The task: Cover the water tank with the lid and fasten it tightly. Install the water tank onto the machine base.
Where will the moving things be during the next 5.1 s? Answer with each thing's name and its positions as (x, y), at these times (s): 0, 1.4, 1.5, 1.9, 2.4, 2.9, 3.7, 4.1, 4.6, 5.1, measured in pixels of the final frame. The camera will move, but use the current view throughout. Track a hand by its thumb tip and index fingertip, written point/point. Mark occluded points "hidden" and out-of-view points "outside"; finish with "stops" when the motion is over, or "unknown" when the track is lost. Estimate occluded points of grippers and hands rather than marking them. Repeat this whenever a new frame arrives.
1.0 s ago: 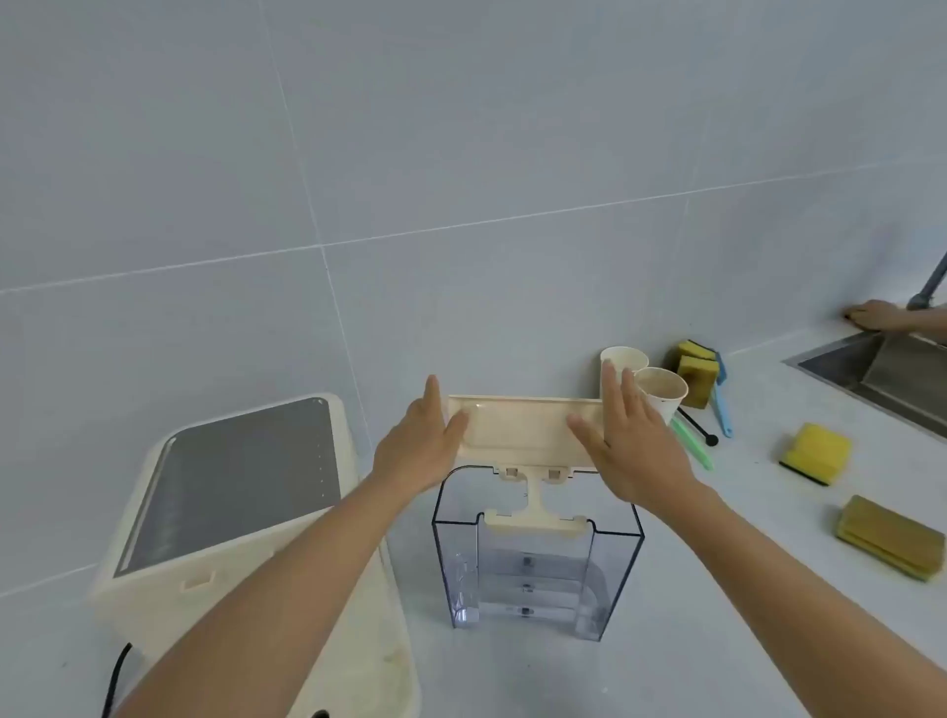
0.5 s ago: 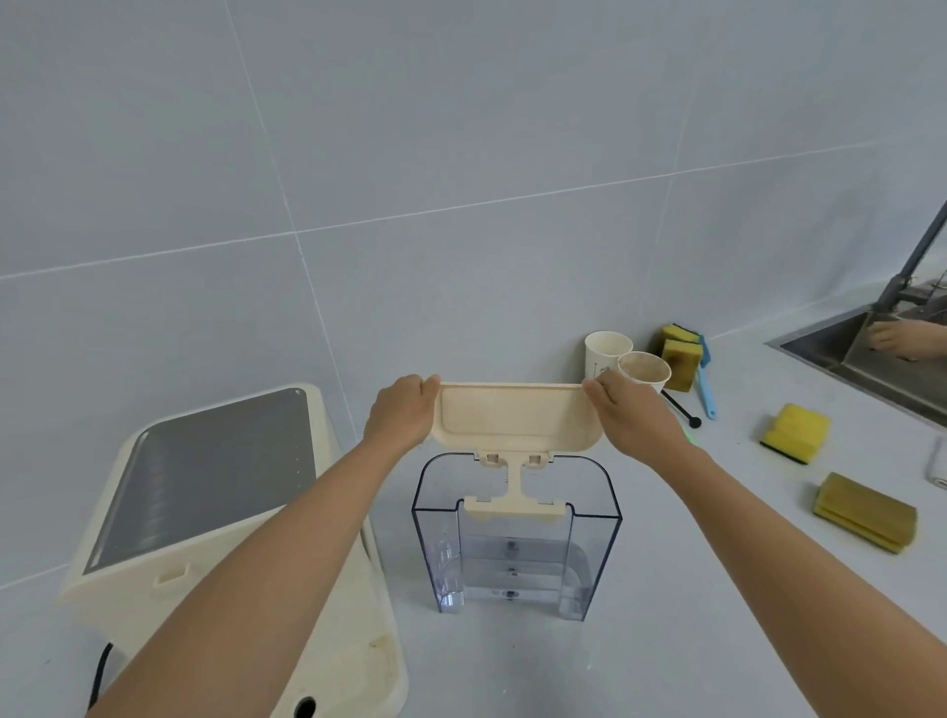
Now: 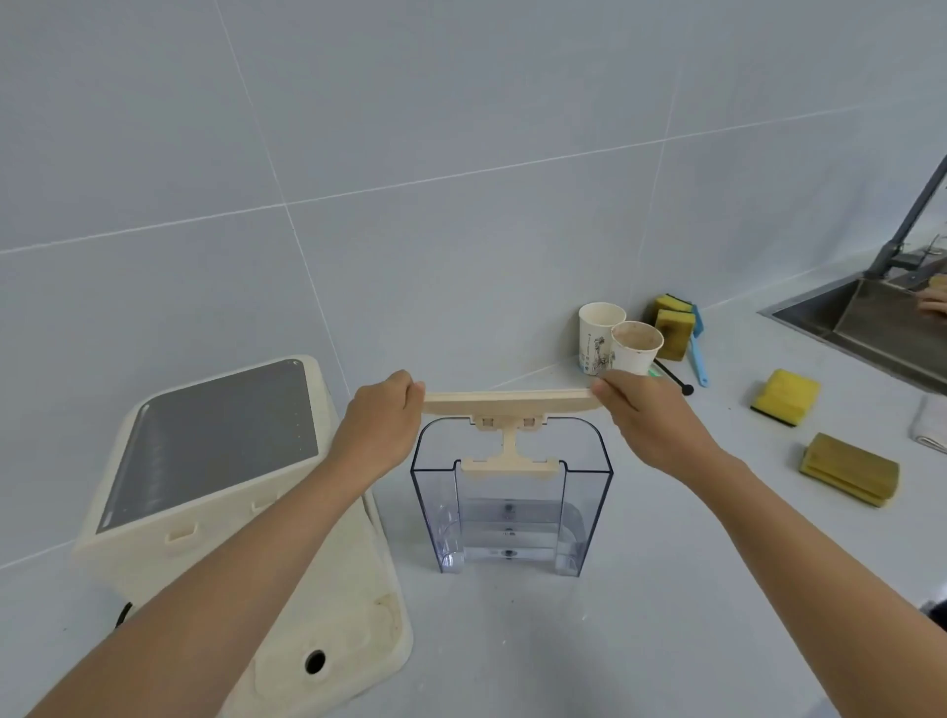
cream plastic tank lid: (507, 403) (509, 443) (507, 442) (507, 448) (481, 471) (491, 459) (490, 469) (502, 475) (504, 470) (456, 476)
clear plastic water tank: (511, 503) (515, 521) (514, 520) (508, 525) (480, 588) (492, 628) (500, 555) (508, 562) (508, 561) (475, 575)
left hand: (414, 375)/(403, 413) (469, 448)/(410, 468) (472, 444)/(406, 468) (467, 428)/(417, 421) (479, 415)/(492, 413) (543, 515)/(508, 498) (473, 528)/(456, 458) (453, 531)/(388, 443) (471, 552)/(421, 484) (423, 585)/(363, 514)
right hand: (593, 377)/(599, 405) (563, 425)/(555, 419) (562, 430)/(555, 428) (556, 462)/(576, 473) (492, 510)/(526, 529) (471, 389)/(474, 365) (515, 416)/(520, 401) (559, 454)/(565, 420) (552, 552)/(557, 472) (526, 559)/(525, 479)

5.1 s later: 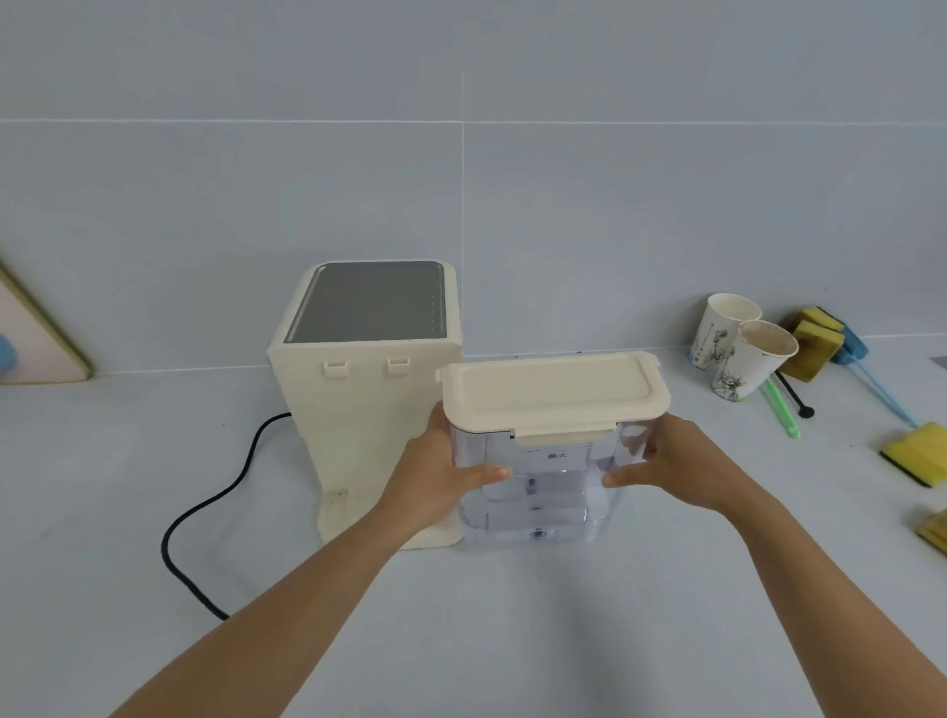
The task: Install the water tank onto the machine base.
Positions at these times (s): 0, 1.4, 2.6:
cream plastic tank lid: (553, 392) (373, 375) (371, 364)
clear plastic water tank: (543, 483) (366, 467) (369, 457)
left hand: (504, 465)/(466, 398) (321, 450)/(319, 385) (319, 439)/(316, 382)
right hand: (596, 480)/(613, 418) (411, 462)/(433, 421) (410, 451)/(436, 400)

